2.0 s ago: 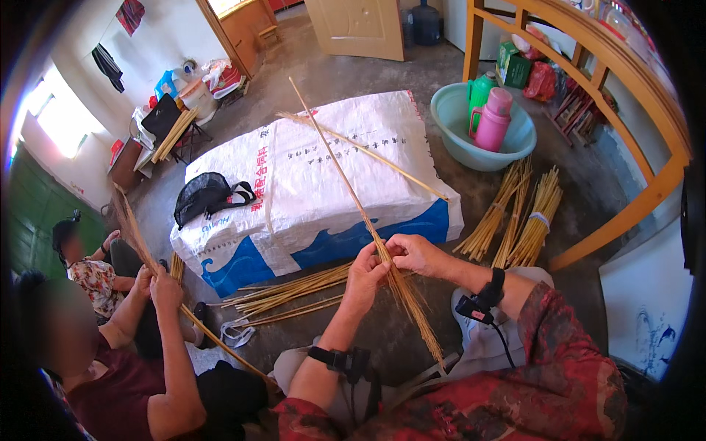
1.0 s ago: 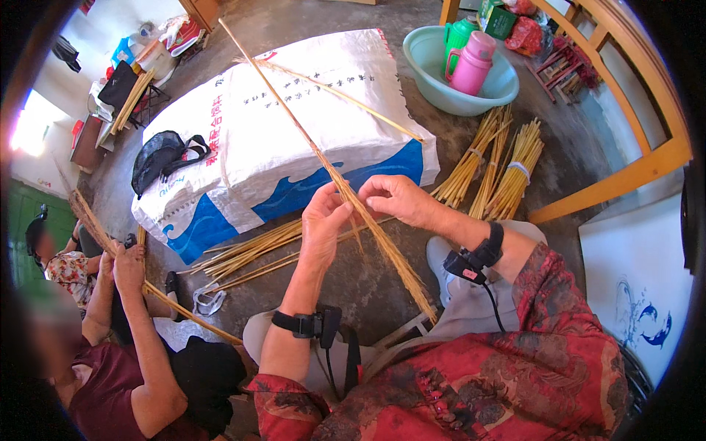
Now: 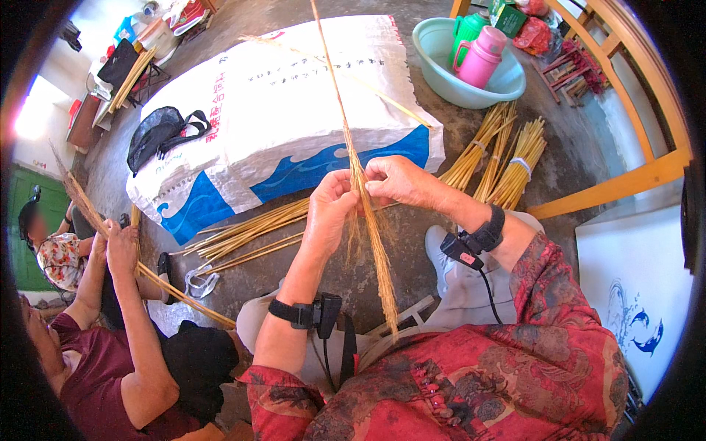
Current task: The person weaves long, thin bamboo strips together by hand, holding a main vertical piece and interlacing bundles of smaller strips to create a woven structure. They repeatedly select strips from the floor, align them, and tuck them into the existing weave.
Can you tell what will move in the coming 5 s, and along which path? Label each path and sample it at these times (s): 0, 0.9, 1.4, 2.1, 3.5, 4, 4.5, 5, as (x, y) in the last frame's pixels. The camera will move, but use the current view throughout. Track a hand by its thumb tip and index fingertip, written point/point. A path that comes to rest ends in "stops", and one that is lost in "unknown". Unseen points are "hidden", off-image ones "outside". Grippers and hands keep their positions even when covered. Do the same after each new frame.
long straw stalk with bushy head: (355, 165) (361, 173) (393, 131) (394, 139) (367, 152) (360, 159) stops
left hand: (358, 190)/(357, 176) (360, 190)/(364, 191) (377, 201)/(380, 194) (388, 205)/(391, 200) (365, 196)/(373, 198) (362, 196)/(364, 191) (360, 196)/(361, 191) (358, 201)/(355, 199)
right hand: (363, 190)/(368, 190) (368, 184)/(369, 185) (396, 114)/(382, 123) (398, 112)/(374, 107) (373, 181)/(353, 154) (369, 185)/(352, 162) (366, 188)/(355, 168) (362, 187)/(354, 174)

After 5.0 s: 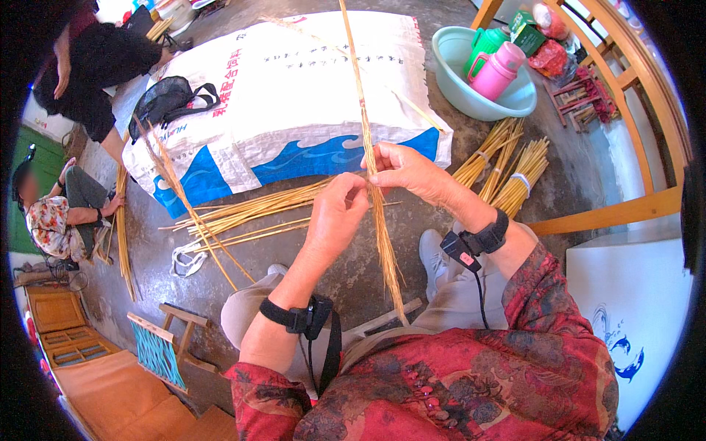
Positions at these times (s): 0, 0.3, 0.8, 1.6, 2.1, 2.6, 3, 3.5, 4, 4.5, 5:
long straw stalk with bushy head: (370, 154) (367, 157) (364, 156) (335, 163) (341, 162) (328, 163) (330, 157) (333, 152) (333, 150) (340, 150) (324, 147)
left hand: (364, 194)/(361, 191) (361, 193)/(361, 196) (363, 201)/(372, 199) (338, 160)/(351, 165) (342, 162)/(355, 165) (337, 171)/(346, 170) (340, 164)/(346, 164) (344, 160)/(349, 161) (345, 159)/(350, 160) (351, 164)/(357, 163) (329, 154)/(340, 153)
right hand: (371, 179)/(363, 166) (366, 179)/(362, 171) (366, 174)/(360, 168) (365, 192)/(355, 200) (372, 205)/(371, 213) (392, 216)/(385, 208) (406, 232)/(397, 213) (407, 223)/(397, 207) (407, 222)/(396, 211) (404, 226)/(394, 216) (400, 241)/(392, 239)

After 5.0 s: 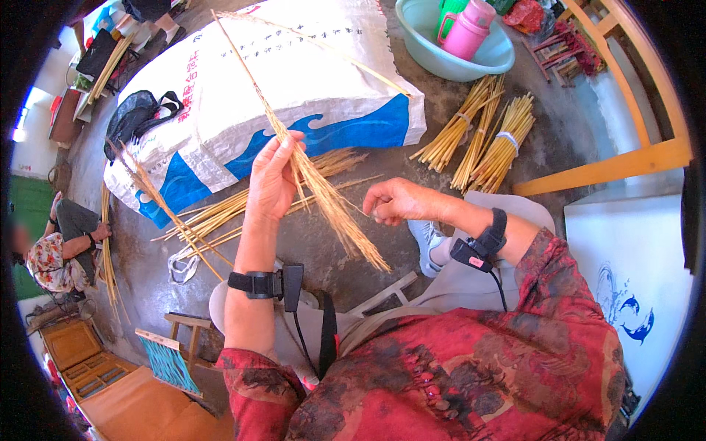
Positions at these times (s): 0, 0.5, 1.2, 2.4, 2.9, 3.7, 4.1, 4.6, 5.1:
long straw stalk with bushy head: (281, 132) (281, 134) (286, 135) (288, 130) (281, 129) (286, 126) (285, 123) (320, 129) (342, 107)
left hand: (287, 139)/(300, 136) (283, 137)/(296, 132) (291, 135)/(295, 136) (297, 133)/(300, 137) (291, 132)/(296, 134) (296, 124)/(301, 129) (300, 122)/(304, 128) (328, 138)/(339, 137) (327, 206)/(341, 202)
right hand: (377, 216)/(369, 215) (366, 216)/(355, 210) (361, 216)/(355, 208) (376, 201)/(369, 196) (374, 211)/(372, 207) (376, 211)/(374, 186) (381, 193)/(376, 176) (336, 119)/(324, 133) (333, 81)/(323, 91)

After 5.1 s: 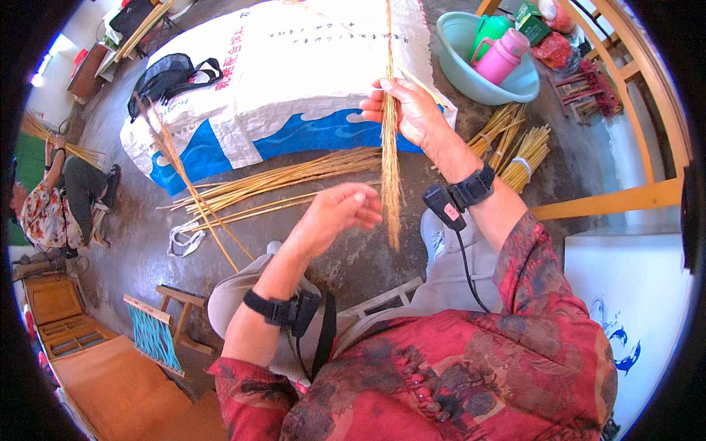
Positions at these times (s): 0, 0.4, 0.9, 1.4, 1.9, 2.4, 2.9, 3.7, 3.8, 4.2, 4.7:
long straw stalk with bushy head: (389, 105) (385, 100) (383, 101) (382, 102) (386, 97) (381, 94) (363, 108) (362, 108) (363, 108) (369, 107) (358, 116)
left hand: (363, 193)/(375, 193) (358, 224)/(367, 211) (365, 213)/(370, 205) (372, 209)/(371, 199) (362, 206)/(362, 192) (353, 213)/(358, 208) (356, 162)/(354, 156) (355, 161)/(354, 162) (352, 160)/(351, 160) (357, 162)/(358, 164) (339, 127)/(353, 115)
right hand: (386, 80)/(374, 86) (383, 73)/(372, 79) (380, 73)/(372, 81) (378, 76)/(370, 81) (387, 71)/(377, 76) (381, 68)/(372, 76) (352, 100)/(352, 105) (349, 114)/(354, 113) (350, 114)/(355, 112) (359, 109)/(359, 108) (356, 122)/(346, 130)

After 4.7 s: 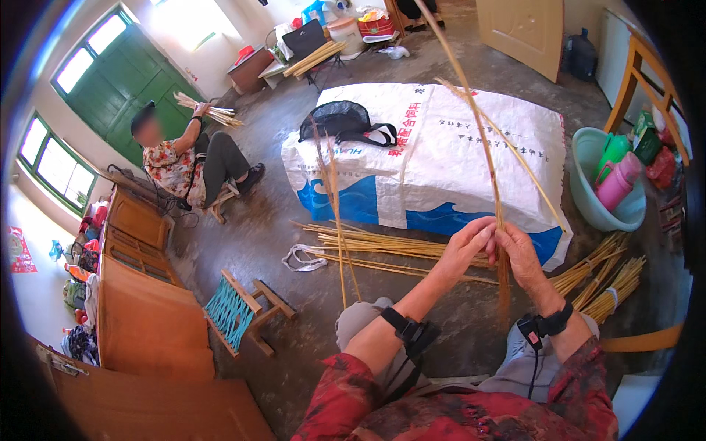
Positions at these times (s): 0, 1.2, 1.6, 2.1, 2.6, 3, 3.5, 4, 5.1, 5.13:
long straw stalk with bushy head: (501, 226) (492, 225) (493, 227) (488, 222) (489, 233) (483, 234) (486, 236) (492, 241) stops
left hand: (486, 230)/(497, 223) (494, 226)/(498, 229) (493, 224)/(498, 229) (492, 224)/(494, 227) (495, 242)/(494, 234) (486, 247)/(492, 233) (489, 247)/(495, 232) (495, 253)/(499, 239) (505, 265)/(510, 247) (501, 264)/(505, 246)
right hand: (499, 230)/(489, 233) (504, 275)/(498, 275) (512, 272)/(504, 274) (509, 264)/(504, 262) (496, 255)/(493, 256) (494, 263)/(489, 256) (495, 257)/(492, 254) (496, 262)/(495, 262) (503, 260)/(505, 253) (500, 262)/(501, 253)

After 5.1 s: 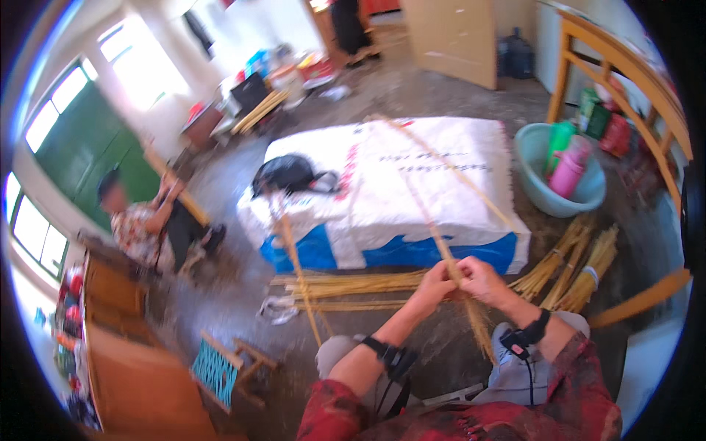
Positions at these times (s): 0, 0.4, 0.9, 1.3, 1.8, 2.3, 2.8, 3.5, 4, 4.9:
long straw stalk with bushy head: (448, 258) (446, 259) (457, 262) (452, 262) (440, 249) (443, 252) (437, 248) stops
left hand: (460, 281)/(461, 264) (454, 270)/(456, 255) (456, 262)/(460, 252) (457, 265)/(462, 265) (445, 256)/(450, 255) (445, 255)/(449, 258) (441, 254)/(443, 260) (438, 254)/(443, 257) stops
right hand: (459, 280)/(458, 271) (468, 282)/(464, 271) (467, 280)/(464, 281) (462, 279)/(458, 277) (474, 293)/(464, 295) (476, 305)/(469, 307) (471, 311)/(465, 311) (471, 311)/(462, 304) (476, 310)/(470, 299) (476, 317)/(470, 298)

